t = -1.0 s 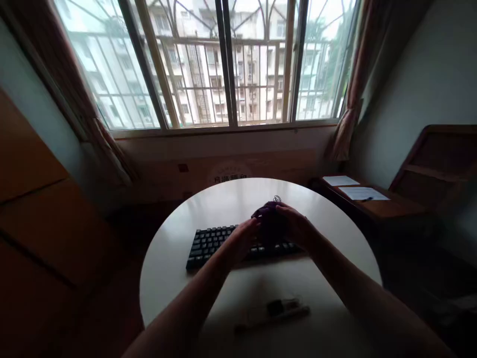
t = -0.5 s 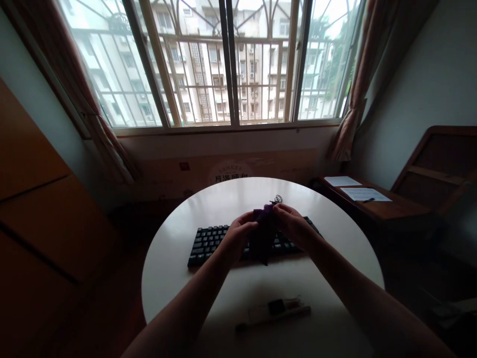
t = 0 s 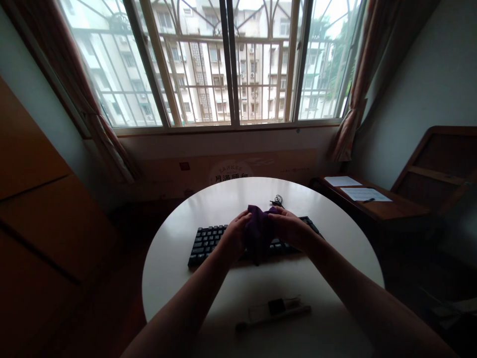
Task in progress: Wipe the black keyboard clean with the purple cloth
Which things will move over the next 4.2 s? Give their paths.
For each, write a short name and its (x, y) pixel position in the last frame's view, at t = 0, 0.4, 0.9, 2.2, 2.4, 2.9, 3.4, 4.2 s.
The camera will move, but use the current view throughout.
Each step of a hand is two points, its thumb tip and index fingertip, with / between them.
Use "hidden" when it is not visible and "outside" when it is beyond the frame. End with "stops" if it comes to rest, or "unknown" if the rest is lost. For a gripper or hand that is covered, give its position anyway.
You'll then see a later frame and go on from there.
purple cloth: (257, 232) (258, 231) (254, 229) (261, 226) (260, 232) (292, 213) (285, 233) (287, 235)
left hand: (254, 216)/(257, 211) (250, 219)/(251, 213) (248, 216)/(248, 212) (248, 216)/(248, 211) (250, 218)/(249, 212) (247, 218)/(248, 208) (245, 221)/(249, 216) (246, 228)/(243, 216)
right hand: (270, 215)/(270, 213) (268, 215)/(268, 212) (272, 221)/(266, 222) (275, 212)/(270, 206) (271, 211)/(264, 208) (289, 203)/(290, 190) (284, 236)/(276, 228) (293, 239)/(292, 239)

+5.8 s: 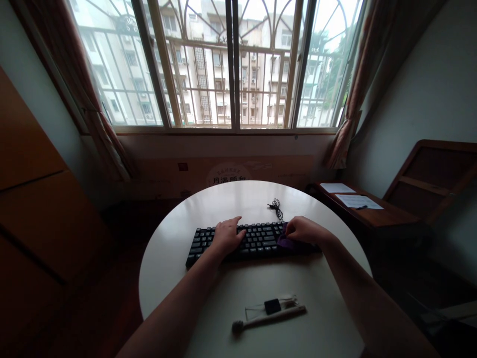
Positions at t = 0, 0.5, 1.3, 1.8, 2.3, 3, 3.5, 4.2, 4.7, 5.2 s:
right hand: (291, 238)/(286, 240) (278, 237)/(275, 240) (285, 237)/(282, 238) (285, 237)/(283, 239) (284, 237)/(282, 239) (281, 235)/(282, 237) stops

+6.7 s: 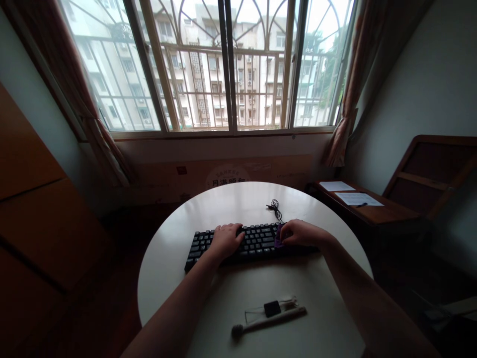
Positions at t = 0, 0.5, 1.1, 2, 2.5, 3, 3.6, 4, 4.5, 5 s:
purple cloth: (280, 238) (301, 220) (290, 235) (291, 234) (316, 239) (304, 230) stops
right hand: (285, 244)/(282, 244) (297, 214)/(297, 217) (286, 243)/(288, 241) (287, 242)/(289, 240) (308, 239)/(308, 239) (298, 237)/(298, 236) stops

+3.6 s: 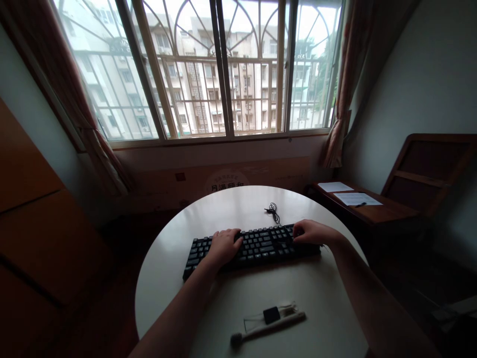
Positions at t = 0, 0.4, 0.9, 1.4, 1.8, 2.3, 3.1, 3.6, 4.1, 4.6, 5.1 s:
right hand: (295, 242)/(295, 239) (297, 242)/(296, 240) (299, 242)/(294, 240) (298, 241)/(295, 239) (293, 239)/(293, 240) (292, 239)/(291, 241) (292, 239)/(291, 241) (295, 241)/(290, 241) (298, 240)/(296, 237) (294, 242)/(292, 237) (285, 243)/(286, 240)

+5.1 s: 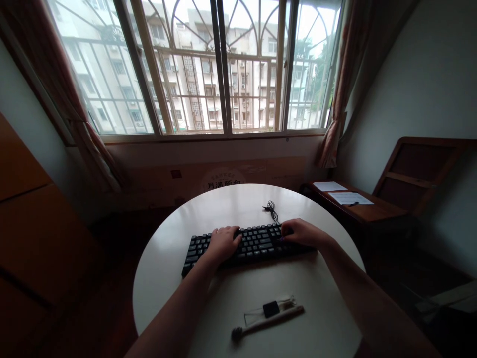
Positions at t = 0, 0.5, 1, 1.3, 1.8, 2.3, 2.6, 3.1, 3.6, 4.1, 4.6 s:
purple cloth: (288, 233) (287, 234) (306, 232) (301, 232) (301, 233) (304, 232) (305, 232) (304, 232) (307, 231) (310, 231) (313, 233)
right hand: (283, 240)/(283, 237) (282, 241)/(281, 238) (299, 237)/(297, 233) (295, 237)/(292, 229) (295, 237)/(293, 227) (298, 237)/(294, 227) (301, 237)/(294, 228) (301, 237)/(294, 229) (305, 236)/(296, 228) (303, 235)/(301, 220) (311, 231)/(305, 225)

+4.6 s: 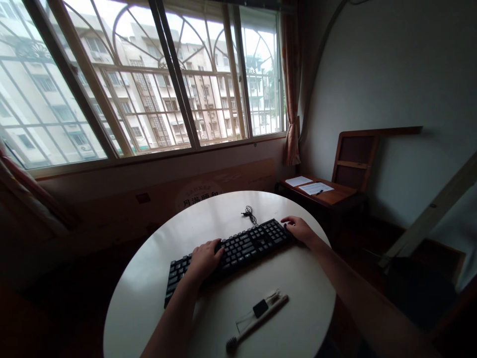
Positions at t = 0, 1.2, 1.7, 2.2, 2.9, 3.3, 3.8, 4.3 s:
purple cloth: (288, 229) (292, 235) (296, 237) (289, 232) (288, 231) (283, 236) (282, 238) (287, 236)
right hand: (287, 227)/(281, 223) (284, 232)/(278, 223) (289, 236)/(280, 226) (285, 236)/(277, 230) (285, 235)/(278, 230) (278, 238)/(275, 237) (277, 245)/(274, 244) (280, 243)/(279, 243)

